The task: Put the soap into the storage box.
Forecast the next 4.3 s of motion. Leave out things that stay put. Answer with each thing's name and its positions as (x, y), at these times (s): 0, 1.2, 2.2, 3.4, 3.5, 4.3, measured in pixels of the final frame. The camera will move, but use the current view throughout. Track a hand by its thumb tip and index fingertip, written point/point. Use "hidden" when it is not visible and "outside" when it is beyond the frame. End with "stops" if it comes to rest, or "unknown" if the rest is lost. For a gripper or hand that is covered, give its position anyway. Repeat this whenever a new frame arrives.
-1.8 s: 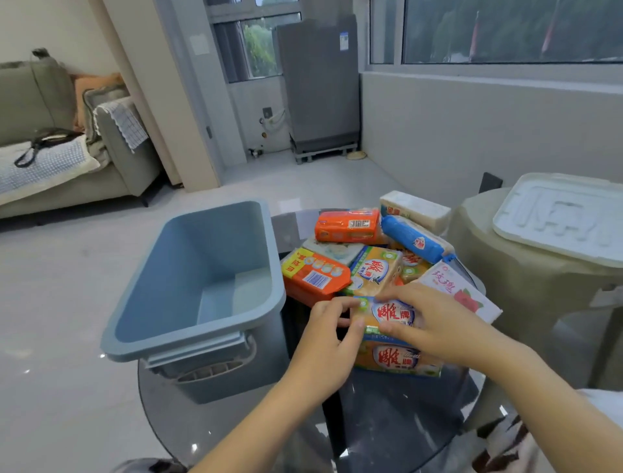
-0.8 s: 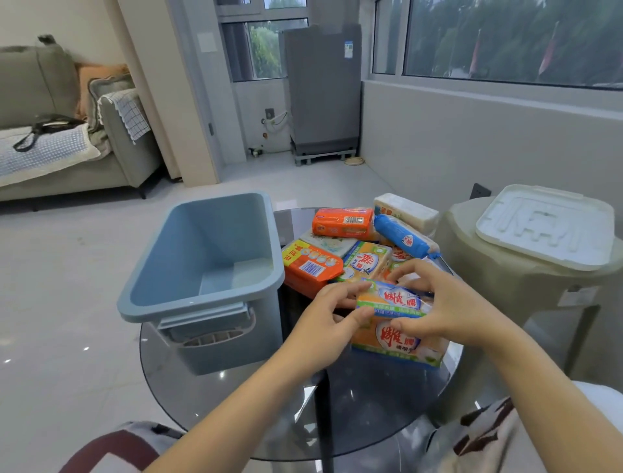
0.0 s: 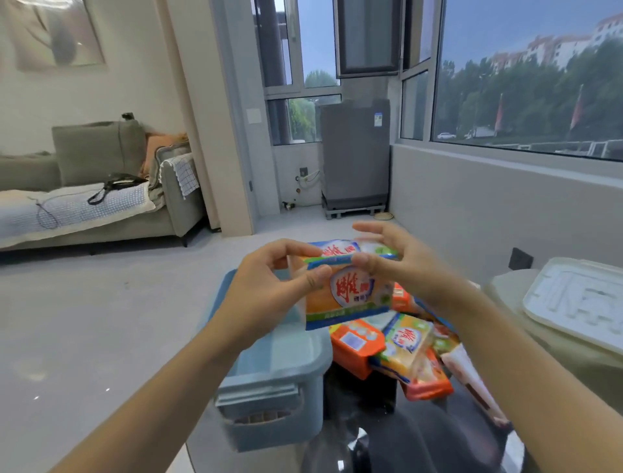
yellow soap multipack: (349, 283) (268, 285) (293, 322) (294, 337) stops
orange soap multipack with yellow band: (356, 345) (356, 345) (356, 345) (356, 345) (356, 345) (353, 331)
left hand: (329, 268)/(323, 257) (257, 275)/(254, 290) (282, 315)/(275, 323) (319, 250)/(324, 254) (341, 247)/(345, 252) (361, 307)/(348, 307)
right hand: (354, 256)/(349, 227) (276, 258)/(280, 256) (305, 301)/(310, 277) (360, 283)/(355, 279) (379, 277)/(374, 274) (365, 336)/(379, 325)

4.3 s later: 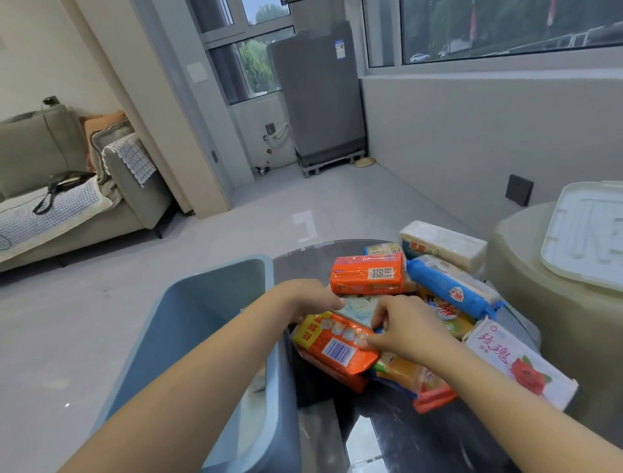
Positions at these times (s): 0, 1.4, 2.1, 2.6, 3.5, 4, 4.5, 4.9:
orange soap multipack with yellow band: (335, 347) (326, 300) (176, 348) (226, 399) (256, 409) (249, 413) stops
left hand: (343, 301)/(330, 299) (313, 253)/(310, 262) (200, 287)/(207, 294) (234, 363)/(246, 358) (262, 387)/(260, 361) (249, 338)/(248, 322) (330, 260)/(325, 253) (404, 224)/(394, 222)
right hand: (354, 340)/(369, 321) (366, 258)/(358, 271) (216, 346)/(243, 344) (250, 353)/(255, 303) (251, 357)/(258, 309) (267, 354)/(265, 316) (374, 270)/(364, 264) (436, 239)/(441, 229)

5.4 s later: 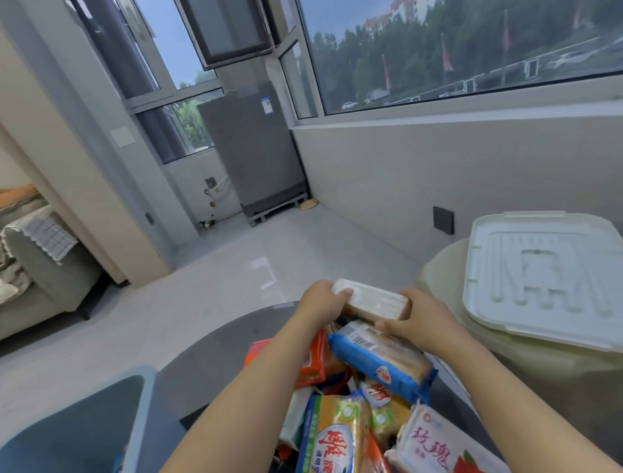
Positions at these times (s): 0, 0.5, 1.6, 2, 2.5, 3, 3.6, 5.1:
white soap pack: (371, 301) (364, 283) outside outside outside outside outside outside
left hand: (350, 286)/(336, 293) (342, 258)/(326, 253) (6, 415)/outside outside outside outside (81, 448)/(71, 426) (265, 368)/(255, 370)
right hand: (372, 321)/(389, 302) (372, 295)/(384, 270) outside outside outside/(120, 431) outside/(118, 434) outside/(110, 443) (325, 379)/(325, 361)

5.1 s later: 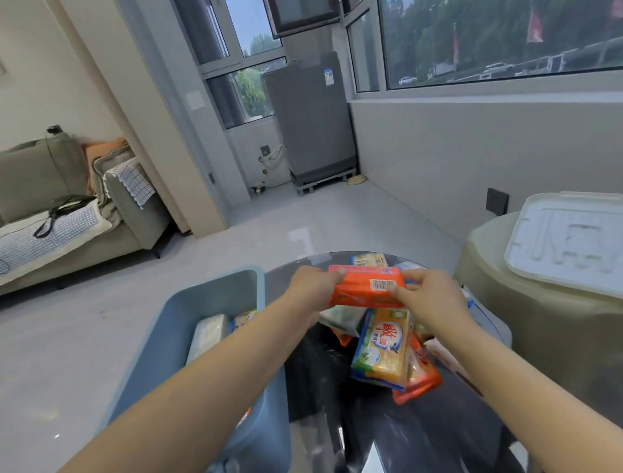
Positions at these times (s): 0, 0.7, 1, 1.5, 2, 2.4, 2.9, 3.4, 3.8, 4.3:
orange soap bar with barcode: (366, 286) (370, 361) (347, 386) (357, 389) (392, 358) (395, 358) (380, 403) (367, 388) (334, 357) (147, 320)
orange soap bar with printed front: (419, 374) (419, 374) (419, 374) (419, 374) (419, 374) (419, 374) (414, 370) (410, 366) (393, 337) (238, 322)
left hand: (344, 273)/(333, 277) (346, 367)/(353, 362) (326, 390)/(336, 385) (337, 391)/(340, 381) (386, 375)/(385, 375) (395, 378)/(396, 370) (370, 416)/(362, 406) (352, 402)/(355, 384) (318, 372)/(330, 354) (151, 326)/(147, 317)
right hand: (388, 283)/(388, 275) (384, 306)/(384, 311) (382, 297)/(376, 315) (360, 336)/(360, 346) (390, 325)/(384, 314) (378, 322)/(379, 320) (367, 363)/(377, 354) (387, 315)/(376, 328) (393, 287)/(374, 280) (260, 275)/(251, 275)

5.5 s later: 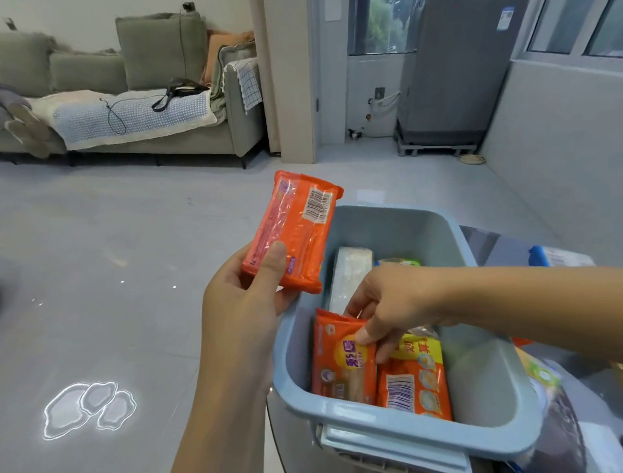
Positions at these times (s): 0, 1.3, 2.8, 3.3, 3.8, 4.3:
orange soap bar with barcode: (294, 231) (292, 232) (359, 296) (346, 354) (347, 356) (351, 344)
orange soap bar with printed front: (345, 359) (349, 364) (344, 376) hidden hidden hidden
left hand: (284, 246)/(288, 243) (283, 242)/(284, 239) (306, 252)/(302, 230) (304, 261)/(311, 243) (301, 263)/(311, 248) (320, 262)/(330, 247)
right hand: (354, 340)/(342, 323) (347, 344)/(369, 329) (353, 251)/(354, 267) (334, 333)/(335, 324) (341, 333)/(371, 312) (348, 303)/(359, 298)

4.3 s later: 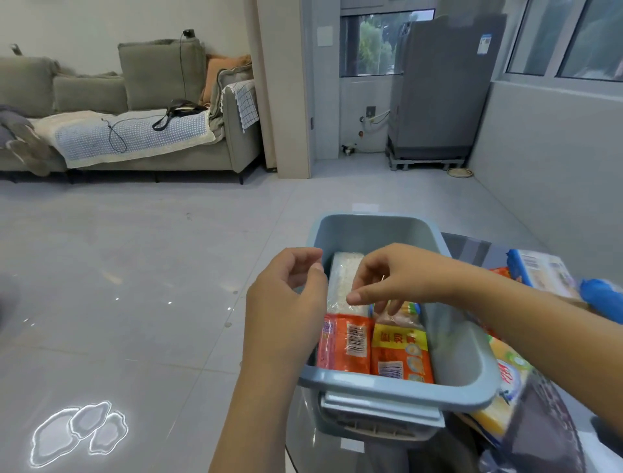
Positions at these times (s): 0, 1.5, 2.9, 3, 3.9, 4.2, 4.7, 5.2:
yellow soap bar with blue-green edge: (504, 388) (497, 366) outside outside outside outside (547, 235) (421, 238)
blue-wrapped soap bar: (604, 297) (604, 297) hidden hidden outside outside (500, 278) (423, 273)
left hand: (317, 261)/(326, 248) (503, 367)/(484, 330) outside/(603, 298) outside/(617, 284) outside outside (514, 189)/(467, 188) (394, 238)/(376, 247)
right hand: (343, 298)/(353, 295) (506, 348)/(496, 346) outside outside outside outside (582, 240)/(576, 238) (437, 204)/(439, 211)

